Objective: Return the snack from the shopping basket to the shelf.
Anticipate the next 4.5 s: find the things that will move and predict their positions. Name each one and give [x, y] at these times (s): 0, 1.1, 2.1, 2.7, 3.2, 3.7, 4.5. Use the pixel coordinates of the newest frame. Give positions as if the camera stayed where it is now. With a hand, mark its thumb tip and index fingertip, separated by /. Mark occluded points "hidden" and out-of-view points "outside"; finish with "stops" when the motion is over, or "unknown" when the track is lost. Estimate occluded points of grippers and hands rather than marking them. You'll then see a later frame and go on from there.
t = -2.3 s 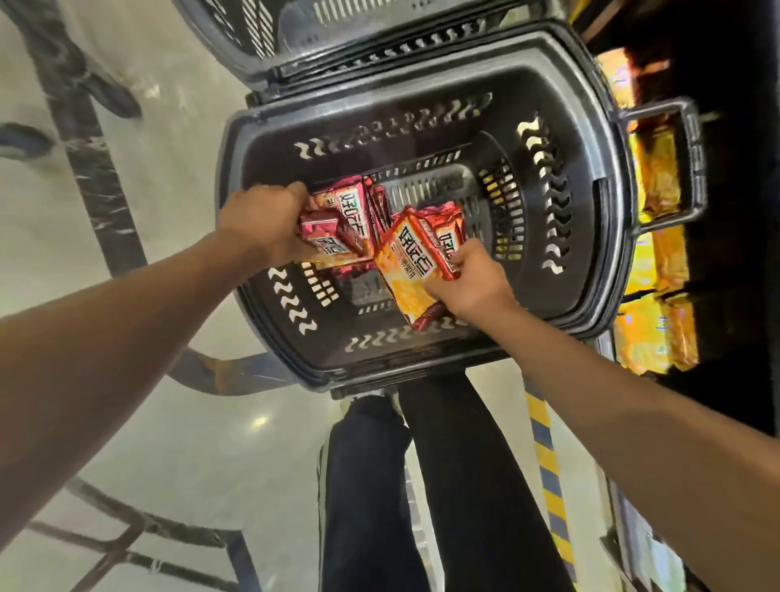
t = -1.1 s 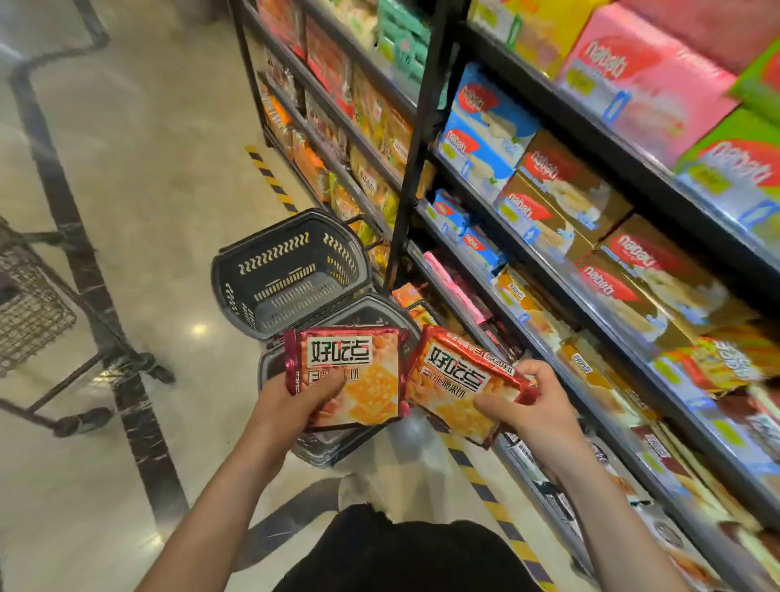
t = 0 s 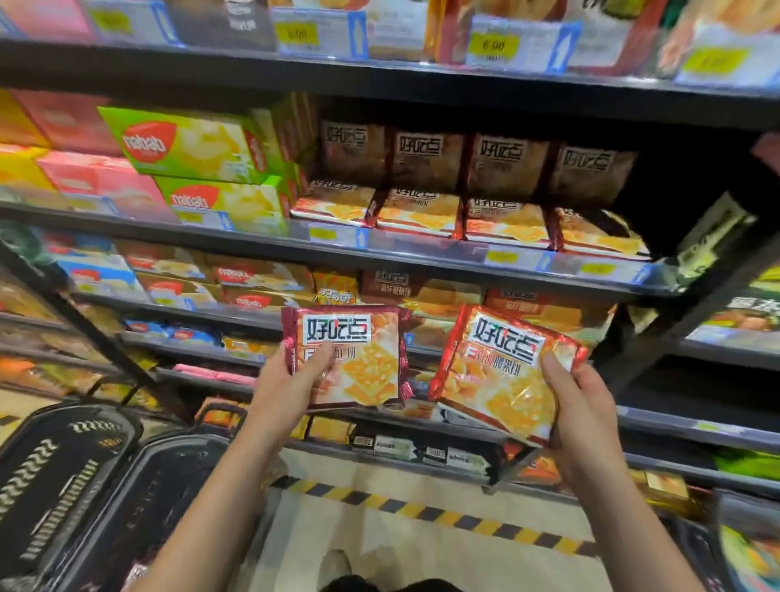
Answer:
red-edged biscuit packet: [506, 372] [430, 203] [361, 162] [354, 157] [352, 154] [356, 152] [349, 149]
maroon-edged biscuit packet: [349, 356] [294, 234] [291, 236] [290, 238] [286, 243] [282, 239] [315, 207]
left hand: [332, 341]/[333, 341] [280, 217]/[292, 227] [276, 226]/[285, 225] [277, 228]/[286, 227] [269, 231]/[283, 235] [259, 225]/[282, 233] [299, 191]/[313, 197]
right hand: [542, 353]/[539, 347] [438, 175]/[447, 189] [360, 176]/[376, 181] [360, 183]/[371, 179] [329, 185]/[333, 180] [320, 189]/[333, 178] [345, 224]/[378, 165]

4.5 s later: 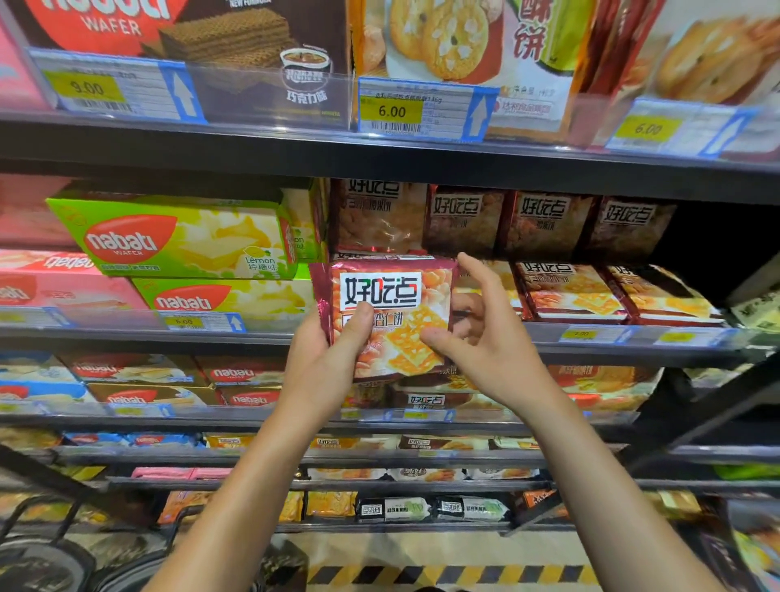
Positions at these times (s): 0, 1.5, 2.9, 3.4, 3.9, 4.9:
maroon-edged biscuit packet: [390, 317] [476, 223] stops
left hand: [369, 300]/[371, 295] [396, 364]/[389, 306] [406, 366]/[384, 310] [371, 513]/[326, 473] outside outside
right hand: [424, 331]/[457, 253] [503, 254]/[514, 258] [442, 341]/[445, 314] [397, 504]/[377, 441] outside outside

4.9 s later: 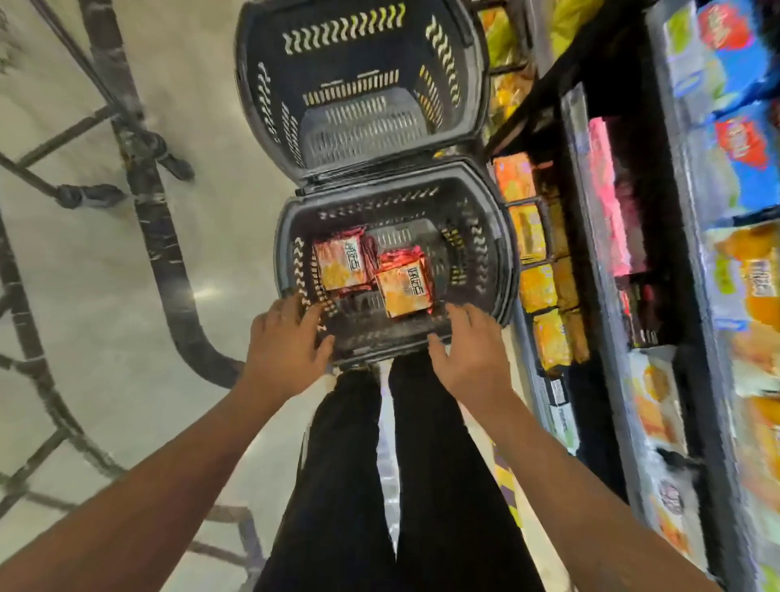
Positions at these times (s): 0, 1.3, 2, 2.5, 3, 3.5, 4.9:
red-edged biscuit packet: [405, 288] [401, 285] [475, 369] outside outside hidden hidden
maroon-edged biscuit packet: [342, 261] [346, 278] [317, 318] [522, 514] outside outside hidden
left hand: [331, 340]/[315, 310] [358, 275]/[338, 280] [322, 337]/[304, 308] outside/[543, 566] outside unknown
right hand: [438, 339]/[455, 316] [396, 293]/[420, 285] [501, 379]/[558, 364] outside outside outside unknown

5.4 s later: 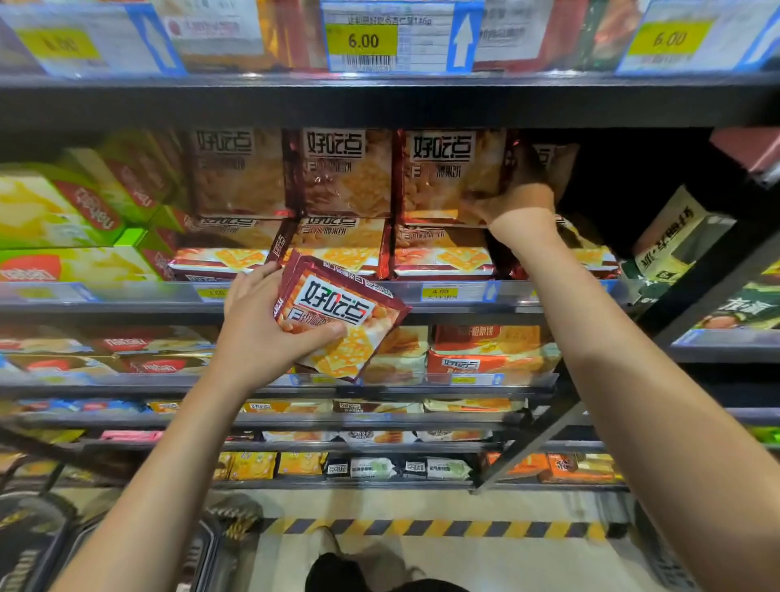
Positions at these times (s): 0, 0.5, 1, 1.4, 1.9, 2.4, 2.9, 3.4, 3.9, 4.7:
maroon-edged biscuit packet: [338, 317] [338, 316] [338, 317] [338, 320] [338, 321] [340, 320] [337, 314] [422, 262] [555, 213] hidden
left hand: [346, 323]/[325, 292] [346, 325]/[328, 296] [344, 328]/[329, 293] [346, 328]/[329, 291] [345, 328]/[326, 290] [345, 325]/[326, 291] [342, 315]/[322, 285] [426, 262]/[404, 243] [452, 309]/[426, 256] [445, 316]/[422, 263]
right hand: [471, 188]/[491, 205] [464, 196]/[481, 210] [431, 205]/[461, 215] [413, 226]/[435, 212] [428, 213]/[450, 225] [434, 221]/[454, 201] [461, 211]/[476, 194] [453, 281]/[490, 243] [567, 228]/[622, 208] unknown

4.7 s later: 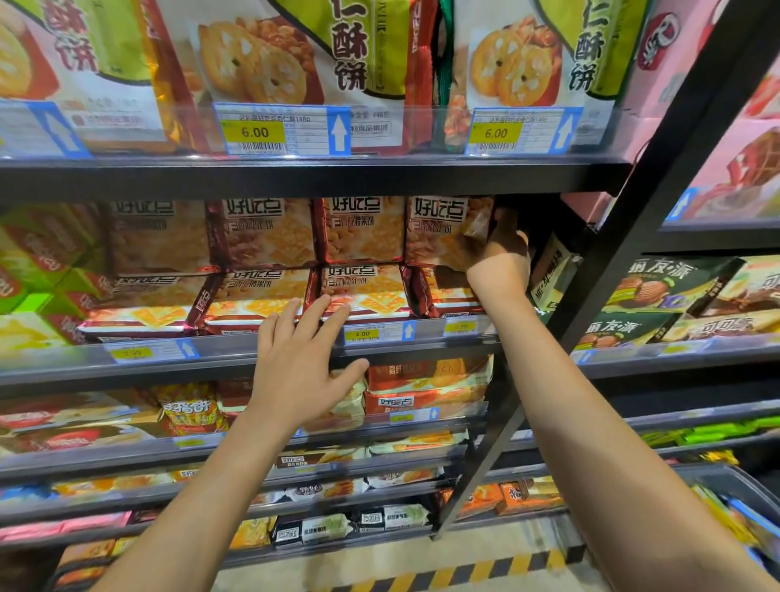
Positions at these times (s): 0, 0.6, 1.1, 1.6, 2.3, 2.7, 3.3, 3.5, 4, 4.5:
left hand: [366, 356]/[344, 308] [365, 358]/[343, 309] [366, 358]/[342, 308] [364, 359]/[343, 309] [361, 363]/[341, 311] [358, 364]/[339, 310] [383, 314]/[352, 308] [403, 284]/[382, 256] [399, 291]/[371, 262] [386, 285]/[368, 259]

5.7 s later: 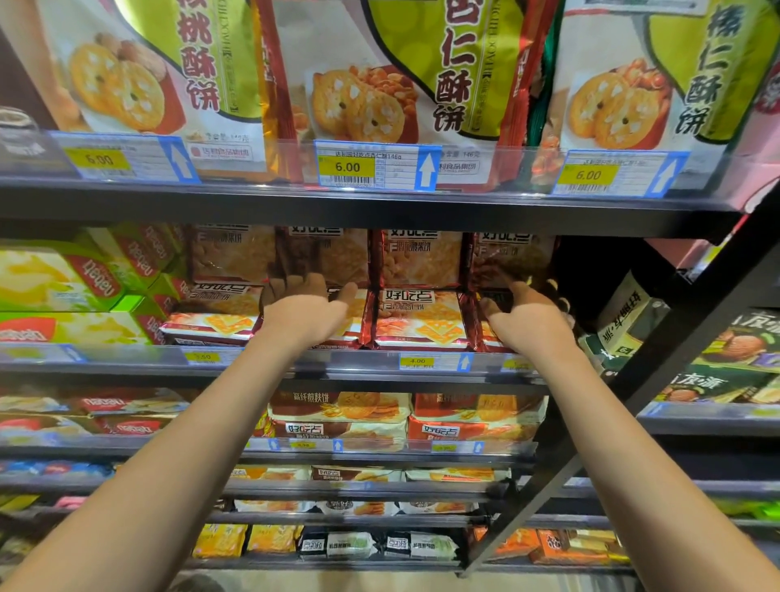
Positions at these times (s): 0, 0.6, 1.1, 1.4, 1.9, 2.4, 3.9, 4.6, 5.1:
left hand: [352, 286]/[314, 289] [409, 297]/[381, 289] [418, 307]/[390, 298] [429, 340]/[410, 317] [428, 344]/[411, 317] [426, 347]/[410, 315] [239, 435]/[215, 406] outside outside
right hand: [485, 298]/[505, 289] [482, 297]/[501, 289] [488, 298]/[509, 288] [481, 314]/[503, 324] [483, 308]/[500, 331] [468, 310]/[487, 325] [242, 456]/[249, 397] outside outside

